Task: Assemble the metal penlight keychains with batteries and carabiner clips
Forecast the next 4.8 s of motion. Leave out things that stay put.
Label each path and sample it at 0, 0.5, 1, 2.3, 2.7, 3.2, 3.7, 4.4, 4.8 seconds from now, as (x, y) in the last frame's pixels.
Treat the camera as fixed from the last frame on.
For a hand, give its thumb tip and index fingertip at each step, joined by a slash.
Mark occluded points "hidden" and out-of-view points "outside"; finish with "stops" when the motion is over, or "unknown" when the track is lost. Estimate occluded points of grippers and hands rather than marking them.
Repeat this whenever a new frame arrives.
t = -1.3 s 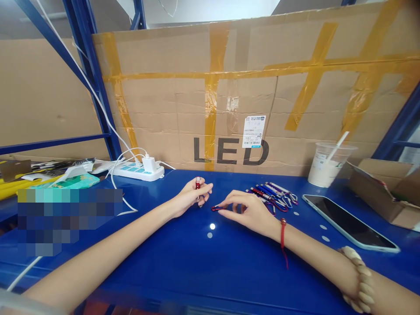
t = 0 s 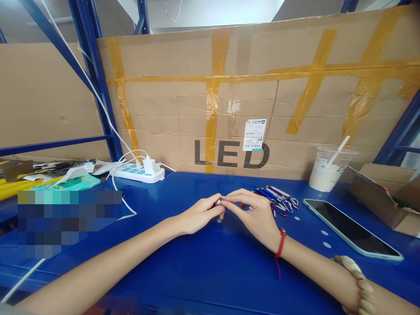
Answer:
red metal penlight body: (217, 202) (211, 191) (195, 195) (208, 195) (207, 195) (208, 196) (219, 207) (202, 190) (208, 193)
left hand: (225, 205)/(224, 213) (220, 196)/(215, 203) (204, 213)/(197, 199) (226, 195)/(210, 198) (229, 195)/(210, 198) (229, 195)/(210, 199) (233, 208)/(224, 213) (213, 193)/(207, 194) (218, 197)/(210, 198)
right hand: (224, 202)/(220, 203) (232, 190)/(227, 191) (237, 188)/(234, 191) (224, 201)/(223, 204) (224, 203)/(225, 202) (224, 206)/(223, 207) (231, 197)/(226, 198) (231, 199)/(226, 195) (229, 207)/(226, 207)

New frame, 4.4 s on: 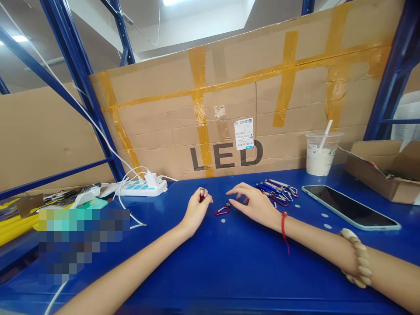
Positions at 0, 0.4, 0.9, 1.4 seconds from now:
right hand: (230, 199)/(225, 196) (231, 206)/(228, 208) (231, 205)/(224, 199) (226, 209)/(228, 208)

